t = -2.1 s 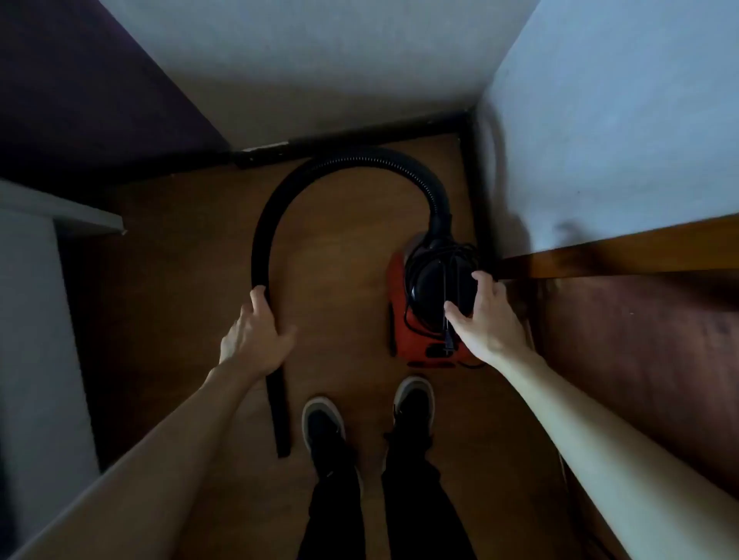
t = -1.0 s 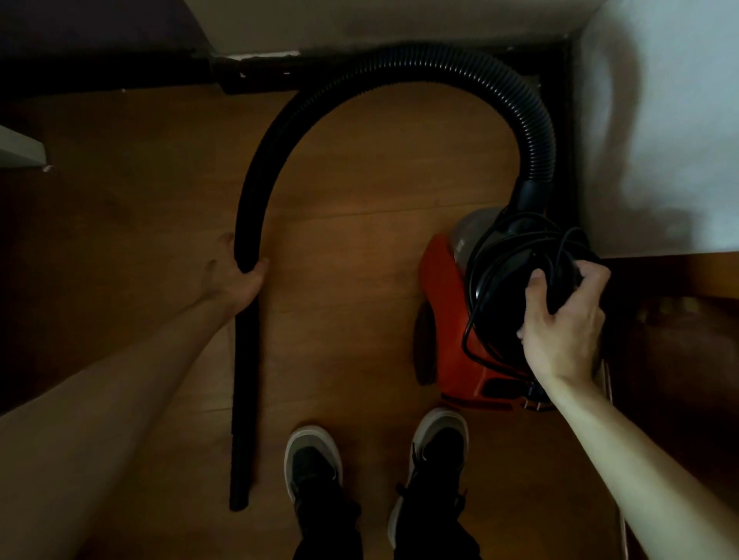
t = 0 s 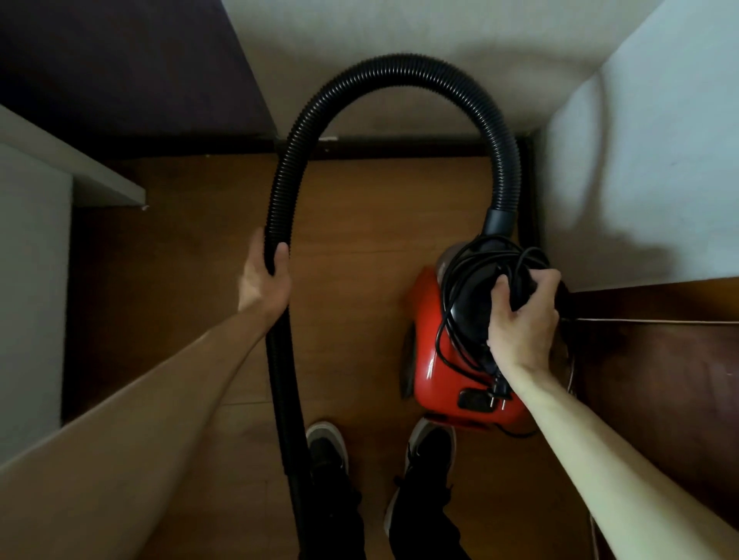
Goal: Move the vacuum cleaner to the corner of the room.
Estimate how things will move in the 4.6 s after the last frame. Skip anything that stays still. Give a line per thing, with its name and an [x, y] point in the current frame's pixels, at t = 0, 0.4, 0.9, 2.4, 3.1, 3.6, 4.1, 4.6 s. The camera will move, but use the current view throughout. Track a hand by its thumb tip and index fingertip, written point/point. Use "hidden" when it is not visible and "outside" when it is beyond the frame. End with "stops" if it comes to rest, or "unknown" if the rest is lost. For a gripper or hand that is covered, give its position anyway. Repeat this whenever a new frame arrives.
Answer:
red and black vacuum cleaner: [476, 335] [509, 299] hidden hidden hidden hidden hidden hidden
black ribbed vacuum hose: [296, 150] outside hidden hidden hidden hidden hidden hidden
black power plug with cord: [500, 389] [585, 399] hidden hidden hidden hidden hidden hidden
left hand: [284, 241]/[259, 223] [177, 156]/[138, 117] unknown
right hand: [503, 274]/[518, 279] [564, 161]/[591, 158] unknown

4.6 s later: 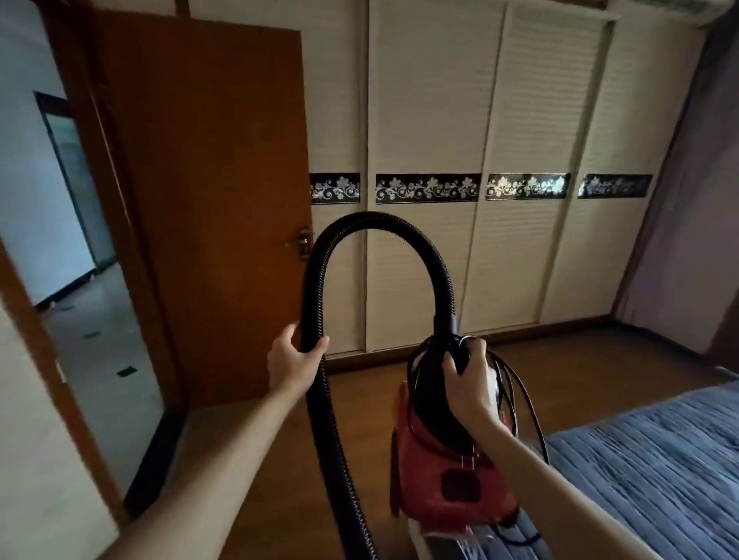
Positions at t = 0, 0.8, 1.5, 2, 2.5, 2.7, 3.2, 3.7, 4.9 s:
red and black vacuum cleaner: [448, 441] [341, 330] [360, 286] [378, 267] [396, 259] [403, 254] [427, 250] [445, 243] [493, 237]
black ribbed vacuum hose: [314, 277] [247, 229] [289, 215] [317, 206] [354, 207] [370, 204] [408, 205] [432, 200] [505, 201]
black power plug with cord: [468, 447] [355, 328] [368, 283] [385, 264] [401, 258] [408, 254] [430, 249] [449, 242] [494, 238]
left hand: [329, 334]/[298, 322] [258, 263]/[240, 255] [297, 242]/[285, 237] [324, 229]/[311, 226] [356, 225]/[347, 223] [370, 223]/[365, 220] [405, 221]/[402, 218] [429, 215]/[427, 212] [496, 215]/[498, 212]
right hand: [452, 353]/[461, 351] [347, 272]/[354, 273] [362, 243]/[368, 244] [381, 231]/[386, 231] [401, 231]/[406, 231] [412, 227]/[417, 228] [439, 226]/[442, 227] [458, 220]/[462, 222] [511, 221]/[513, 220]

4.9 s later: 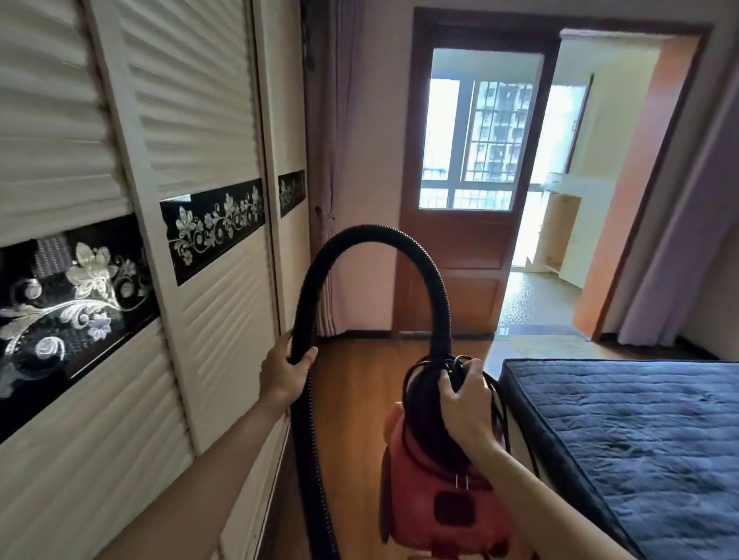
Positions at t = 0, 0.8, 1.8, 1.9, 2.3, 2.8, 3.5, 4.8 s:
red and black vacuum cleaner: [446, 465] [479, 335] [459, 274] [460, 272] [465, 257] [481, 252] [521, 247] [615, 258]
black ribbed vacuum hose: [309, 291] [399, 237] [413, 218] [414, 218] [428, 209] [452, 210] [512, 210] [613, 223]
black power plug with cord: [462, 468] [484, 338] [463, 275] [463, 272] [469, 257] [484, 252] [523, 247] [617, 259]
left hand: [316, 347]/[300, 330] [404, 277]/[393, 271] [414, 243]/[407, 239] [416, 241]/[409, 238] [429, 230]/[424, 227] [451, 226]/[446, 224] [505, 226]/[503, 224] [602, 237]/[601, 235]
right hand: [446, 371]/[457, 370] [476, 287]/[485, 286] [462, 246]/[466, 245] [462, 244]/[467, 244] [469, 234]/[473, 234] [486, 231]/[491, 232] [535, 230]/[538, 231] [633, 243]/[639, 245]

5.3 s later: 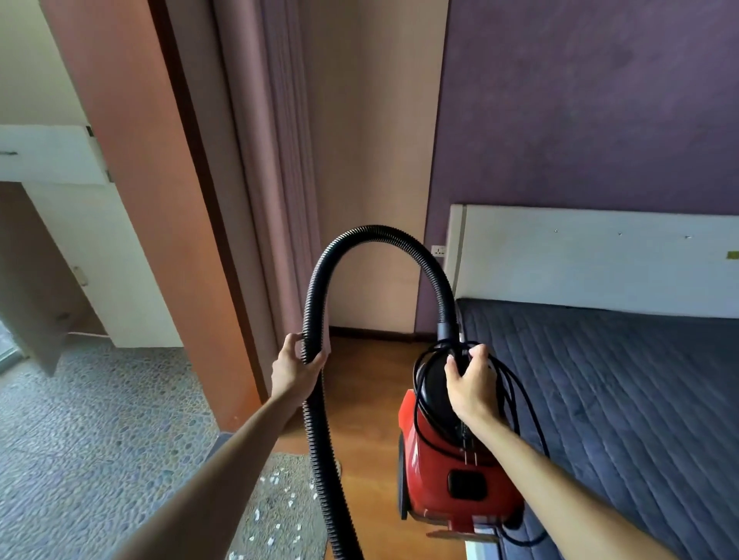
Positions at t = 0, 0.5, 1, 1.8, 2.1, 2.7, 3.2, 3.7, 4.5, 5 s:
red and black vacuum cleaner: [458, 443] [449, 356] [436, 326] [410, 310] [410, 326] [407, 358] [400, 379] [392, 393] [383, 401] [383, 401]
black ribbed vacuum hose: [316, 289] [344, 248] [350, 240] [343, 246] [341, 267] [323, 313] [312, 355] [308, 381] [301, 399] [300, 408]
black power plug with cord: [470, 443] [455, 348] [441, 313] [412, 297] [414, 311] hidden hidden hidden hidden hidden
left hand: [326, 351]/[309, 340] [354, 284]/[341, 277] [358, 264]/[347, 260] [350, 265]/[343, 262] [350, 285]/[343, 284] [344, 332]/[336, 335] [345, 374]/[331, 381] [351, 400]/[336, 410] [348, 416]/[335, 427] [349, 427]/[343, 437]
right hand: [453, 358]/[466, 356] [442, 288]/[452, 289] [431, 266]/[437, 266] [402, 262]/[407, 262] [401, 278]/[406, 279] [390, 316]/[393, 316] [381, 347]/[383, 345] [374, 365]/[376, 363] [368, 377]/[370, 374] [370, 376]/[372, 373]

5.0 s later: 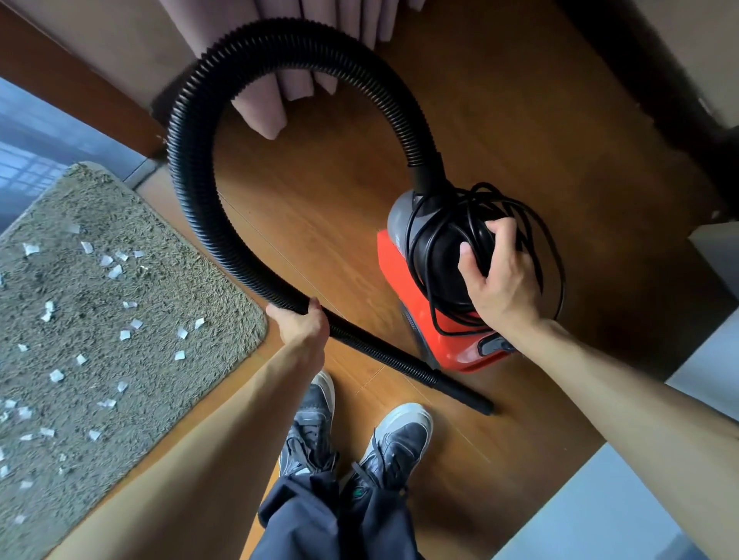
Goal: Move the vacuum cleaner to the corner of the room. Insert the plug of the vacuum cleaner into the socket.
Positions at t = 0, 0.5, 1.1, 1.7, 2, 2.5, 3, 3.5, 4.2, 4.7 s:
black ribbed vacuum hose: [192, 162] [206, 194] stops
black power plug with cord: hidden hidden hidden hidden hidden hidden [584, 336] [584, 336] [537, 322] [709, 333]
left hand: [314, 299]/[288, 305] [323, 334]/[300, 347] [517, 343]/[480, 97] outside outside [573, 380]/[614, 234] [476, 303]/[514, 227] [467, 262]/[508, 209] [458, 224]/[473, 208] [478, 206]/[496, 211]
right hand: [467, 241]/[486, 232] [478, 282]/[498, 230] outside unknown

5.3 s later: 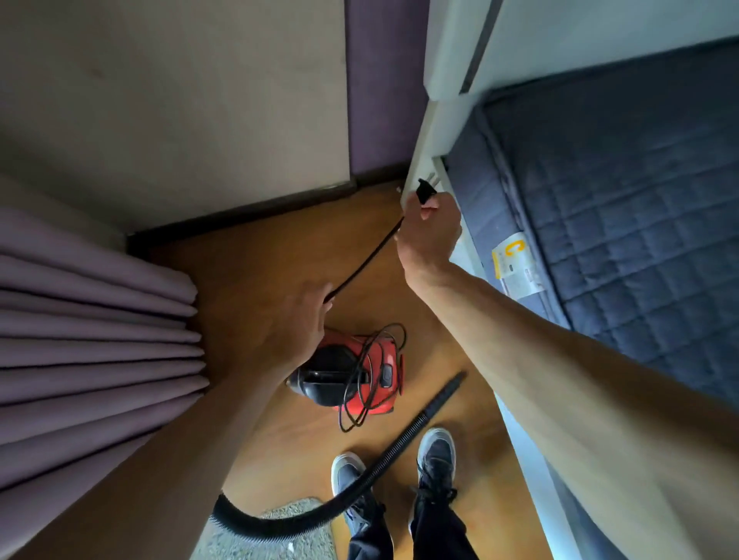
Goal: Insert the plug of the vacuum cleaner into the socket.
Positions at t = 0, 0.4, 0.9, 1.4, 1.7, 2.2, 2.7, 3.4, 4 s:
black power plug with cord: [425, 191] outside hidden hidden hidden outside outside outside outside
left hand: [328, 297]/[328, 299] [328, 164]/[332, 173] outside unknown
right hand: [413, 191]/[415, 204] outside unknown

